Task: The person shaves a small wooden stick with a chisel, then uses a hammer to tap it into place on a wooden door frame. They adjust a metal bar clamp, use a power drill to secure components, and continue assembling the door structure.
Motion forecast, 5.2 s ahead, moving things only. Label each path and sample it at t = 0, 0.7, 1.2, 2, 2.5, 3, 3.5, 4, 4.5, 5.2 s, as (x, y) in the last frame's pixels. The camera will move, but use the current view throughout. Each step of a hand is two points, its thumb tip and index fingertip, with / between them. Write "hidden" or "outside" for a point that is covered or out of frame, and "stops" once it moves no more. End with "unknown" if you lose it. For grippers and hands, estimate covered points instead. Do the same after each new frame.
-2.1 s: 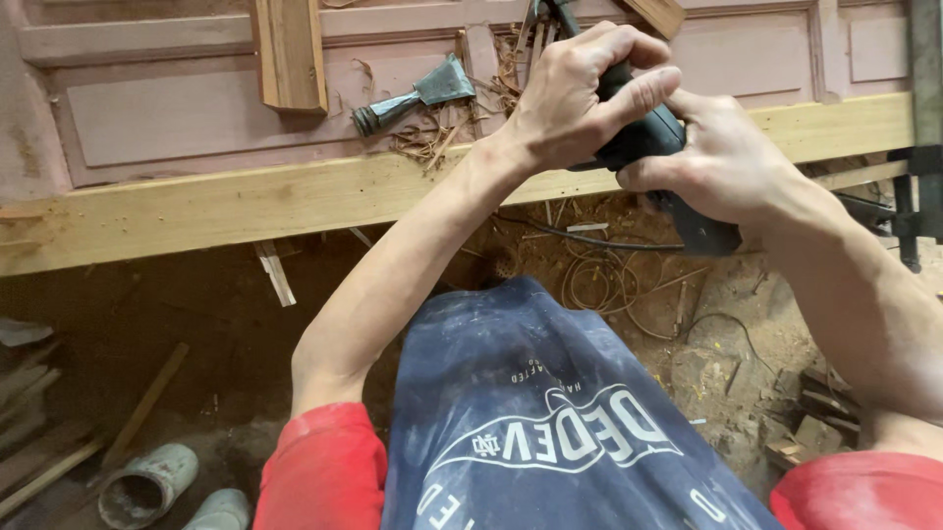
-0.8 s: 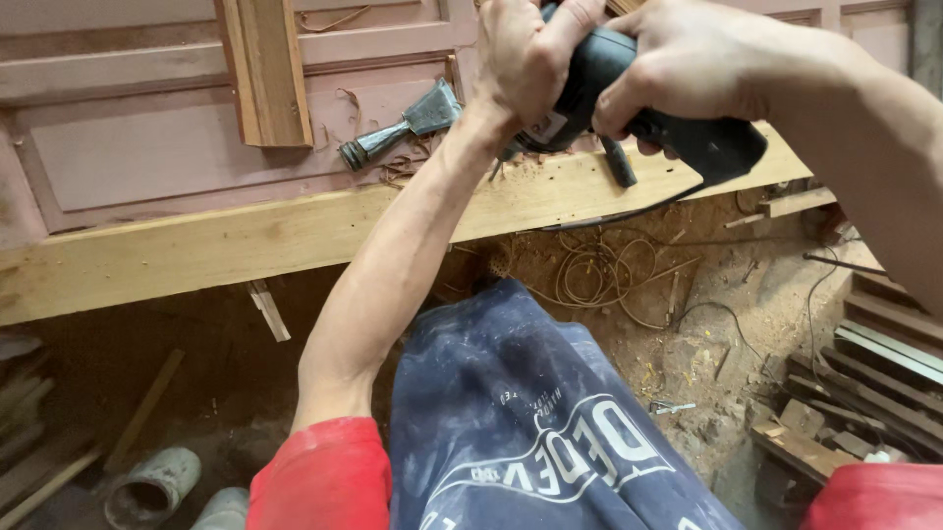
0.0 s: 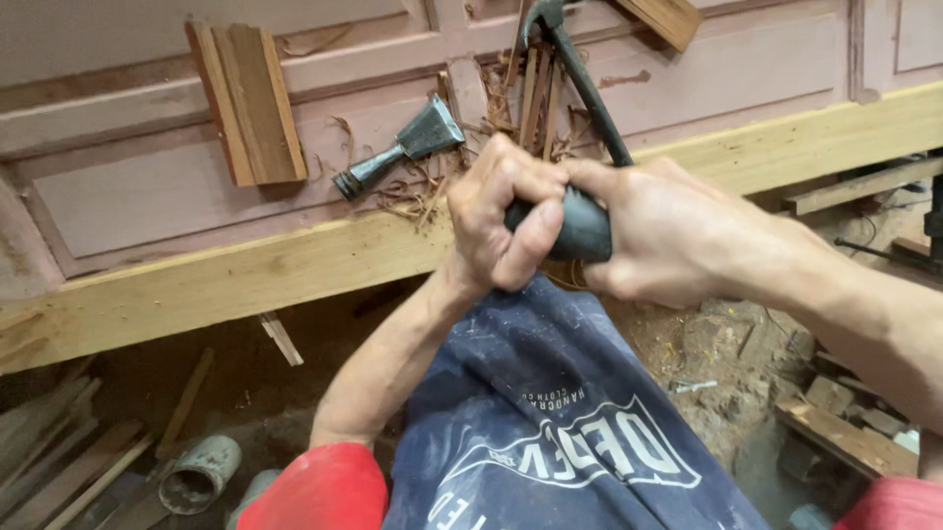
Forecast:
dark gray corded power drill: (572, 228) (531, 251) (529, 250) outside outside outside outside outside outside outside
left hand: (551, 209)/(550, 198) (518, 232)/(516, 224) (503, 207)/(520, 186) outside outside outside outside outside outside outside
right hand: (599, 272)/(567, 178) (562, 292)/(528, 221) (569, 315)/(555, 249) outside outside outside outside outside outside outside

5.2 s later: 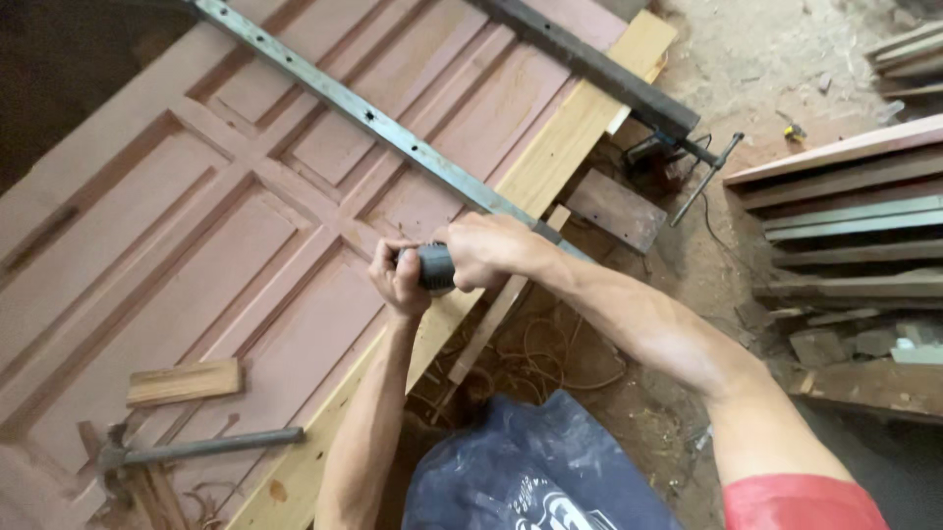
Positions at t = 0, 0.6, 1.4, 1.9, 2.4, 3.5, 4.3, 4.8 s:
dark gray corded power drill: (435, 266) (452, 266) (686, 394) outside outside outside outside outside
left hand: (412, 257)/(417, 250) (419, 242)/(425, 250) (689, 377)/(672, 368) (837, 279)/(814, 292) (803, 230)/(790, 247) outside outside outside
right hand: (470, 292)/(439, 263) (478, 305)/(461, 260) (686, 434)/(693, 364) outside outside outside outside outside

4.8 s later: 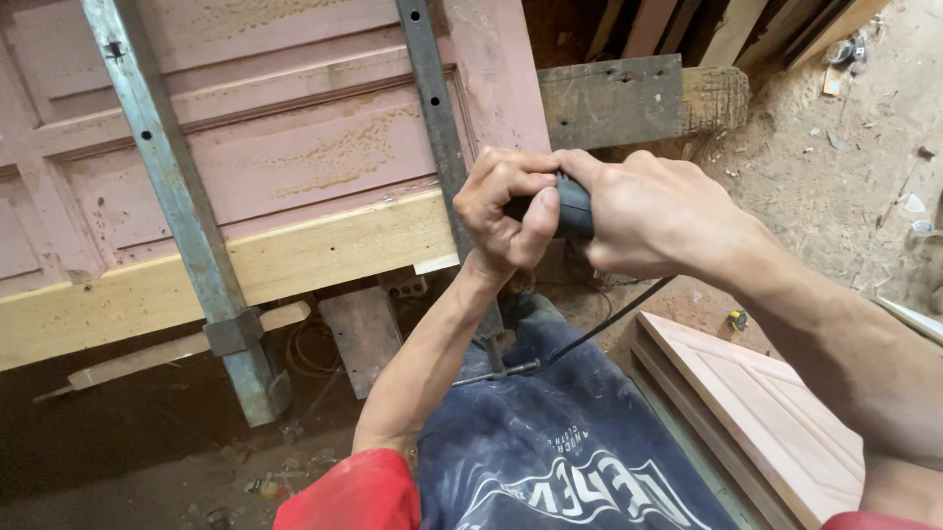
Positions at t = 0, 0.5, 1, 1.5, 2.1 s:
dark gray corded power drill: (570, 209) (571, 216) (559, 213) (576, 244) (663, 229)
left hand: (547, 188)/(544, 183) (552, 195)/(548, 192) (543, 186)/(539, 182) (561, 185)/(560, 186) (663, 171)/(659, 167)
right hand: (606, 237)/(575, 171) (607, 245)/(569, 169) (592, 243)/(560, 175) (590, 302)/(597, 213) (645, 300)/(681, 209)

